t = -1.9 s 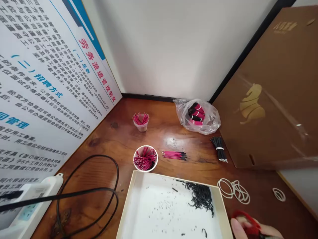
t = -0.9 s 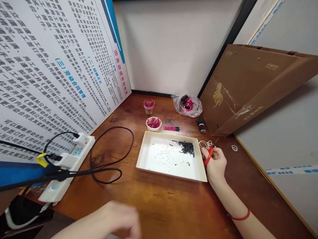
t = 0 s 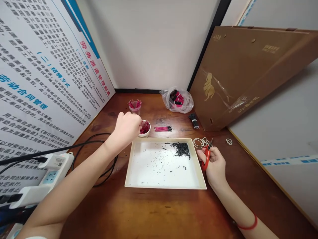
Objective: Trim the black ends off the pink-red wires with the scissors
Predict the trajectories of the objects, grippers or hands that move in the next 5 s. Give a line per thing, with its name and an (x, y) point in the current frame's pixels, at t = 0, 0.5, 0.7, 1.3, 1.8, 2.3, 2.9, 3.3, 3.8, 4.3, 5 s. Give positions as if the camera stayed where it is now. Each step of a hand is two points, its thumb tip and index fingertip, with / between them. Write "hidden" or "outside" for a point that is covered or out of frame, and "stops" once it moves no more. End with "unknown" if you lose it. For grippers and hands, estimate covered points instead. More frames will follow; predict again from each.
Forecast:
red-handled scissors: (207, 154) (207, 154) (207, 153) (207, 155) (206, 155) (208, 154) (174, 151) (178, 150) (177, 152) (176, 150) (174, 164)
pink-red wire with black end: hidden hidden (142, 126) (128, 120) (136, 129) (136, 128) (158, 148) (158, 155) (164, 154) (158, 158) (155, 149)
left hand: (137, 124)/(136, 131) (141, 127)/(138, 133) (142, 122)/(139, 128) (129, 102)/(127, 107) (135, 121)/(140, 124) (138, 120)/(140, 124) (151, 143)/(157, 146) (154, 158)/(156, 156) (170, 157)/(174, 157) (161, 148)/(165, 156) (157, 151)/(160, 150)
right hand: (195, 149)/(203, 153) (194, 150)/(203, 153) (194, 150)/(203, 153) (193, 150)/(202, 153) (194, 150)/(202, 153) (198, 148)/(206, 152) (162, 142)/(161, 149) (163, 149)/(172, 151) (162, 158)/(175, 153) (161, 151)/(174, 148) (174, 167)/(173, 163)

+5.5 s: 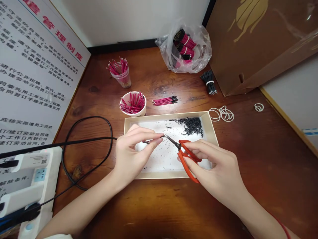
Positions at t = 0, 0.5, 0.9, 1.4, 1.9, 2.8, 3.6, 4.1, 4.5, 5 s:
right hand: (183, 153)/(181, 151) (183, 154)/(181, 153) (183, 155)/(180, 154) (183, 155)/(180, 154) (184, 155)/(180, 154) (185, 155)/(184, 156) stops

